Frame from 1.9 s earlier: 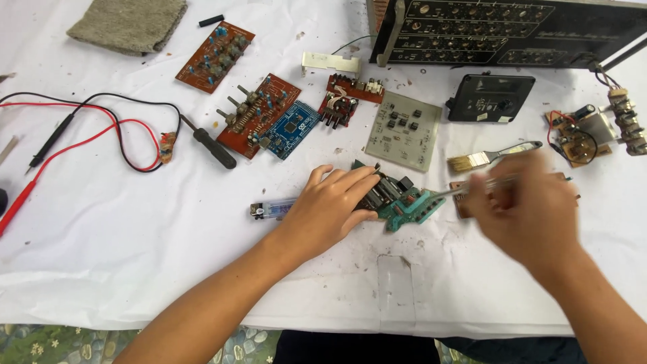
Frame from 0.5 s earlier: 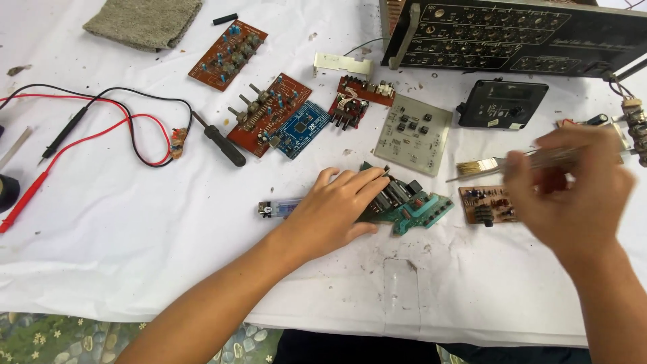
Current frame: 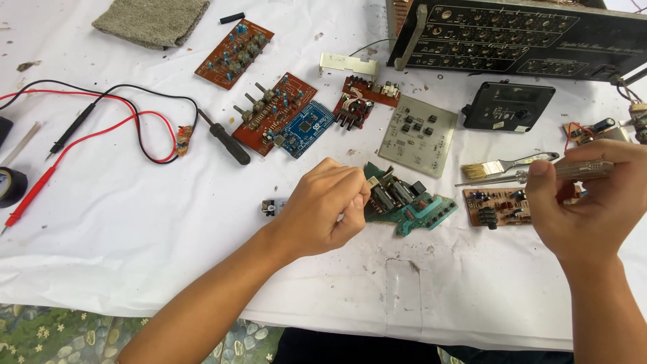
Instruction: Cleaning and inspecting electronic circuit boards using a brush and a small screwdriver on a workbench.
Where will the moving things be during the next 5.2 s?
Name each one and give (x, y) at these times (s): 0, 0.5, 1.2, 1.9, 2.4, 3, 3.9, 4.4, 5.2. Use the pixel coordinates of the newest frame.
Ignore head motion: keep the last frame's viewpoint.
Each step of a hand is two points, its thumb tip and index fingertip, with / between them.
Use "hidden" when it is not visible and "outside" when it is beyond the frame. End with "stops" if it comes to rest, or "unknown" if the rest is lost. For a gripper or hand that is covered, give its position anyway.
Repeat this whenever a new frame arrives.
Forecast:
clear tester screwdriver with brass cap: (536, 176) (523, 193) (494, 146) (473, 186) (471, 180) (471, 180) (466, 198) (452, 199) (457, 196)
left hand: (356, 197)/(351, 210) (281, 85)/(118, 27) (392, 216)/(391, 162) (387, 215)/(390, 173) (386, 215)/(389, 179) stops
right hand: (536, 160)/(578, 158) (520, 180)/(561, 176) (504, 133)/(520, 123) (469, 177)/(498, 166) (472, 172)/(504, 158) (469, 172)/(502, 157) (445, 201)/(453, 200) (434, 202)/(454, 214) (438, 200)/(461, 214)

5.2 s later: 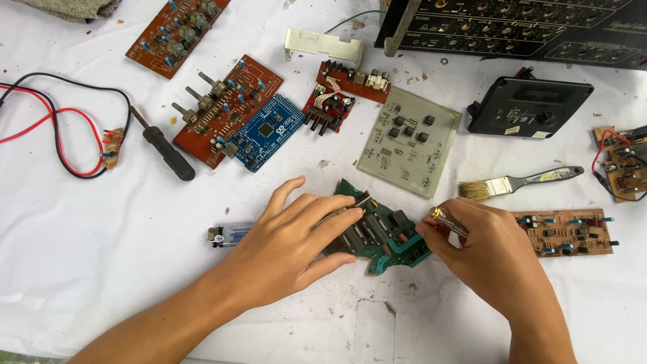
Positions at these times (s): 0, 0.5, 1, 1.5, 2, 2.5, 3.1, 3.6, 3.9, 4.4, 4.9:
clear tester screwdriver with brass cap: (449, 222) (450, 221) (444, 219) (442, 219) (459, 214) (454, 219) (449, 217) (457, 218) (529, 223) (447, 251) (422, 263)
right hand: (425, 225)/(451, 245) (420, 230)/(454, 245) (408, 232)/(441, 242) (411, 232)/(439, 246) (423, 226)/(463, 240) (422, 228)/(456, 245) (418, 224)/(459, 243) (424, 228)/(459, 241) (584, 193)/(535, 195) (469, 243)/(467, 226) (426, 266)/(432, 242)

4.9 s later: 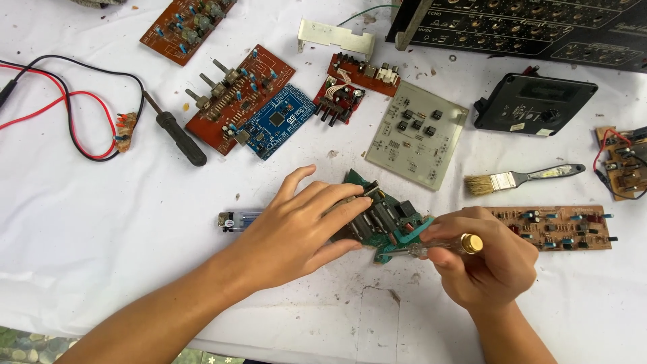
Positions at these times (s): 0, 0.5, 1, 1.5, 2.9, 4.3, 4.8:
clear tester screwdriver with brass cap: (429, 250) (479, 252) (494, 247) (479, 207) (471, 208) (464, 232) (459, 230)
left hand: (359, 245)/(368, 201) (377, 251)/(376, 255) (378, 248)/(382, 252) (378, 245)/(384, 252) (372, 244)/(388, 251) (362, 233)/(370, 190) (362, 235)/(369, 198)
right hand: (434, 251)/(438, 230) (502, 247)/(500, 233) (524, 237)/(517, 226) (460, 192)/(472, 199) (449, 191)/(465, 209) (477, 227)/(481, 215) (462, 221)/(475, 216)

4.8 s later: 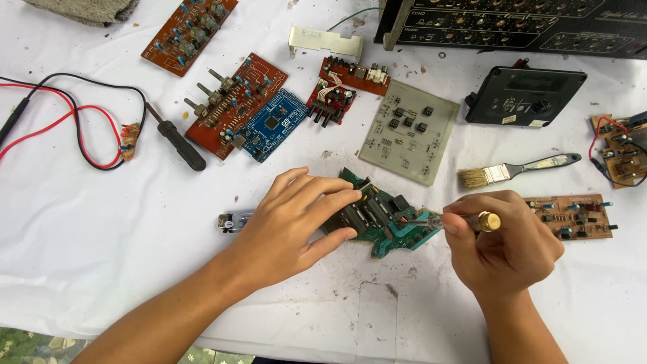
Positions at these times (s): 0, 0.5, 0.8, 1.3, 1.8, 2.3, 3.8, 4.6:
clear tester screwdriver with brass cap: (447, 222) (449, 214) (450, 209) (452, 204) (458, 208) (451, 213) (465, 222) (452, 225)
left hand: (354, 231)/(359, 195) (358, 235)/(361, 210) stops
right hand: (449, 213)/(463, 209) (457, 197)/(469, 199) (460, 191)/(468, 197) (471, 176)/(471, 193) (475, 193)/(474, 197) (463, 201)/(467, 198) (461, 231)/(477, 211) (449, 241)/(461, 209)

